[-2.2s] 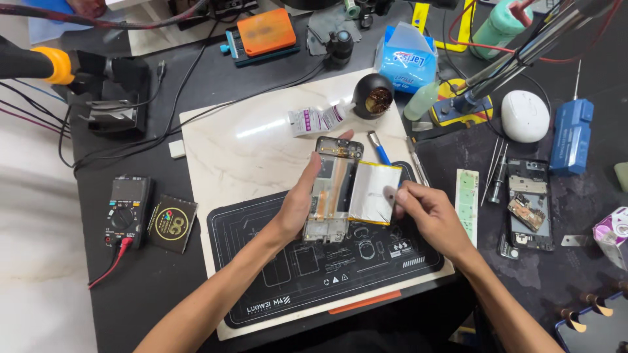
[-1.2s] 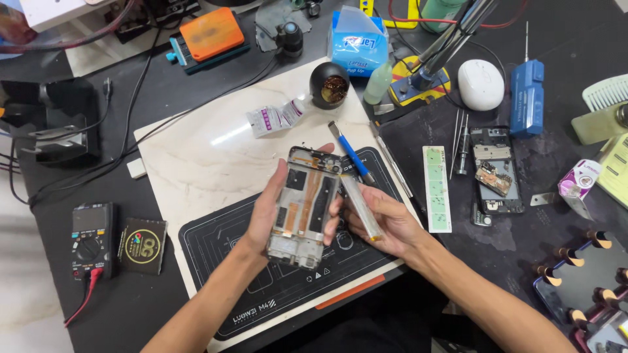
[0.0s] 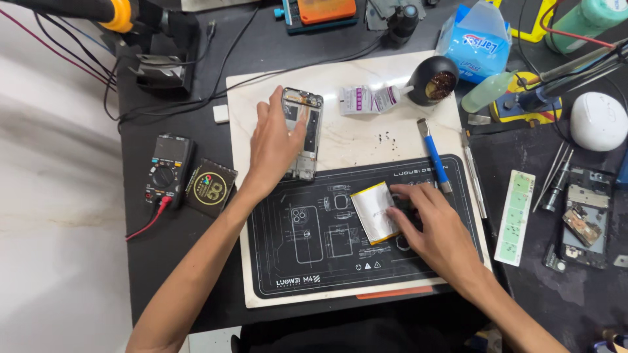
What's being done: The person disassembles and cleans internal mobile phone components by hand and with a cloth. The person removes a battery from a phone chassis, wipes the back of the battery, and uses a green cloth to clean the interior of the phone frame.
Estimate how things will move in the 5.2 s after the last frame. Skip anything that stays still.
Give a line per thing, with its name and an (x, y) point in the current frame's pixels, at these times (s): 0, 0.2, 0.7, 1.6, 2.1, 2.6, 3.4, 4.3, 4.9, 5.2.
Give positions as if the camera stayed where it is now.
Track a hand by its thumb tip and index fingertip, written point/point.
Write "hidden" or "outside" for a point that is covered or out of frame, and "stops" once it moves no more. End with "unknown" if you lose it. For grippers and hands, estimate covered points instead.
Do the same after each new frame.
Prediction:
phone chassis with copper flex cables: (299, 134) (298, 137) (306, 147) stops
silver battery with yellow edges: (378, 213) (376, 213) (377, 213) (383, 216) (385, 215) (411, 214) outside outside outside outside
left hand: (301, 118)/(276, 90) (299, 126)/(276, 89) (377, 227)/(368, 186) (380, 278)/(376, 211) (384, 231)/(377, 205) (414, 225)/(413, 186) outside outside outside outside
right hand: (390, 213)/(394, 189) (397, 227)/(400, 202) (375, 261)/(378, 217) (404, 236)/(400, 215) (397, 238)/(398, 214) (422, 218)/(418, 203) outside outside outside outside

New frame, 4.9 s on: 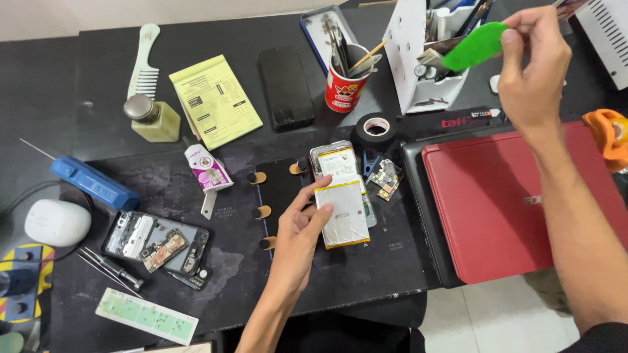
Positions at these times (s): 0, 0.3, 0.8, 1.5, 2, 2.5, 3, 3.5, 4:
silver battery with yellow edges: (342, 215) (330, 221) outside outside outside outside outside outside outside
flat green cleaning pad: (476, 46) (398, 129) (221, 288) outside outside outside outside outside outside
left hand: (332, 208)/(332, 180) (317, 216)/(317, 184) outside outside outside outside outside outside outside
right hand: (505, 33)/(504, 32) (407, 110)/(390, 89) (257, 250)/(248, 242) outside outside outside outside outside outside

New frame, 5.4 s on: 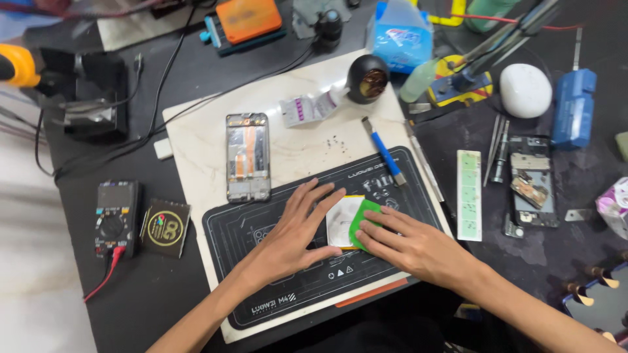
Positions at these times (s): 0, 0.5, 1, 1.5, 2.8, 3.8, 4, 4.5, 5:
silver battery with yellow edges: (345, 223) (346, 216) (340, 223) (350, 201) (352, 208) stops
flat green cleaning pad: (365, 225) (412, 216) (424, 208) (418, 207) (365, 208) (350, 198) (355, 203) (358, 196) (365, 203)
left hand: (339, 257)/(340, 191) (337, 238)/(357, 202) (334, 206)/(355, 197) (345, 214)/(353, 202) (335, 249)/(344, 225) (338, 248)/(340, 229) (336, 247)/(339, 229) (335, 248)/(340, 222) (336, 249)/(342, 223)
right hand: (385, 253)/(359, 231) (431, 239)/(404, 216) (442, 228)/(418, 207) (434, 219)/(418, 204) (376, 229)/(352, 205) (360, 227)/(339, 201) (362, 229)/(341, 203) (378, 226)/(351, 203) (382, 223)/(354, 204)

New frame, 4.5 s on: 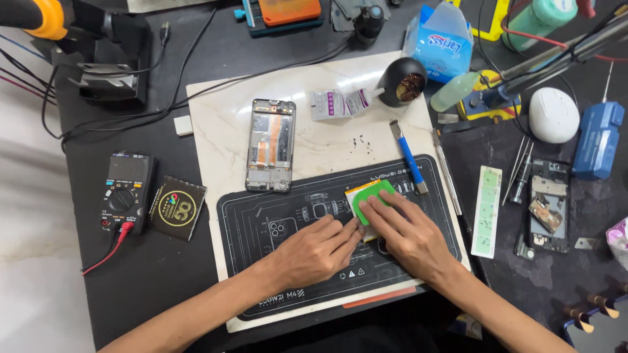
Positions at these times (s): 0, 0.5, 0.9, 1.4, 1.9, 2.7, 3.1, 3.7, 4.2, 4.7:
silver battery with yellow edges: (369, 209) (369, 211) (369, 213) (370, 214) (371, 213) (370, 211) (370, 211) (375, 211) (483, 168) (480, 165)
flat green cleaning pad: (374, 201) (381, 209) (377, 208) (376, 201) (369, 202) (419, 215) (430, 215) stops
left hand: (347, 251)/(355, 226) (348, 252)/(358, 227) (350, 253)/(357, 228) (348, 259)/(358, 231) (348, 255)/(354, 232) (345, 238)/(348, 214) (348, 232)/(350, 211) (350, 231)/(362, 211) (378, 217)/(389, 197) (406, 198)/(418, 178)
right hand: (391, 233)/(368, 207) (396, 231)/(372, 208) (394, 231)/(372, 208) (397, 225)/(377, 211) (390, 226)/(370, 212) (436, 248)/(413, 220) (388, 248)/(402, 209) (388, 219)/(389, 202) (505, 169)/(513, 151) (465, 122)/(469, 121)

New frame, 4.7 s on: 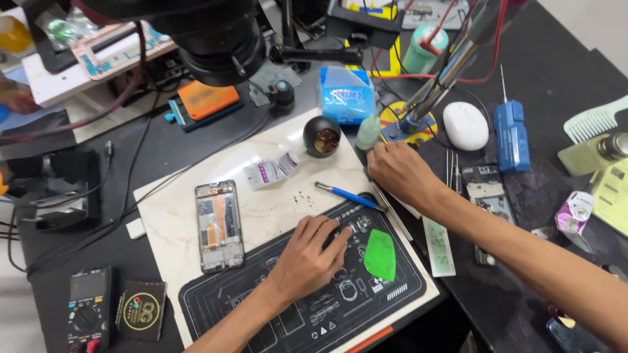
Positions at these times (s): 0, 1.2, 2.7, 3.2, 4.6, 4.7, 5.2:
phone chassis with copper flex cables: (219, 226) (216, 218) (314, 275) (311, 278) (308, 274) stops
small metal blade: hidden hidden (334, 257) (318, 258) (291, 269) stops
left hand: (342, 250)/(346, 229) (250, 236)/(206, 211) (292, 313)/(288, 274) (293, 313)/(282, 263) (284, 311)/(280, 256) stops
right hand: (380, 164)/(384, 161) (366, 175)/(369, 167) (345, 264)/(336, 252) (335, 266)/(325, 253) (320, 281)/(297, 266) stops

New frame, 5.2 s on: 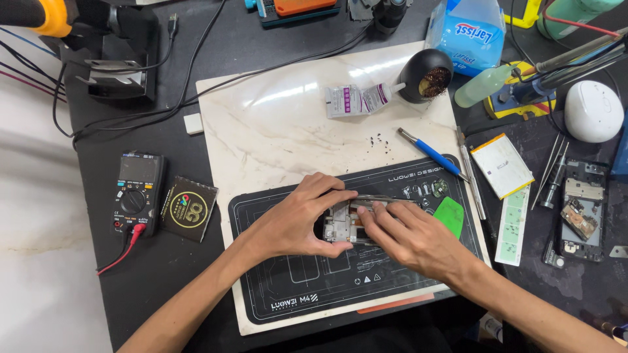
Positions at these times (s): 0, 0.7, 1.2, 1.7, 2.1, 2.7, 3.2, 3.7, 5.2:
phone chassis with copper flex cables: (369, 221) (370, 221) (369, 221) (368, 223) (372, 225) (385, 220) stops
small metal blade: (356, 208) (374, 208) (395, 209) hidden hidden hidden hidden hidden hidden
left hand: (344, 251)/(352, 196) (344, 250)/(352, 195) (342, 250)/(350, 195) (342, 251)/(350, 196) (349, 258)/(355, 192) (392, 201)/(389, 196) (387, 131)/(385, 127) (383, 150)/(384, 140) (383, 231)/(378, 207)
right hand: (383, 230)/(364, 208) (406, 231)/(383, 208) (427, 235)/(403, 207) (430, 241)/(406, 205) (439, 237)/(432, 211) (432, 271)/(427, 254) (432, 266)/(428, 249) (432, 266)/(428, 250) (432, 248)/(422, 246)

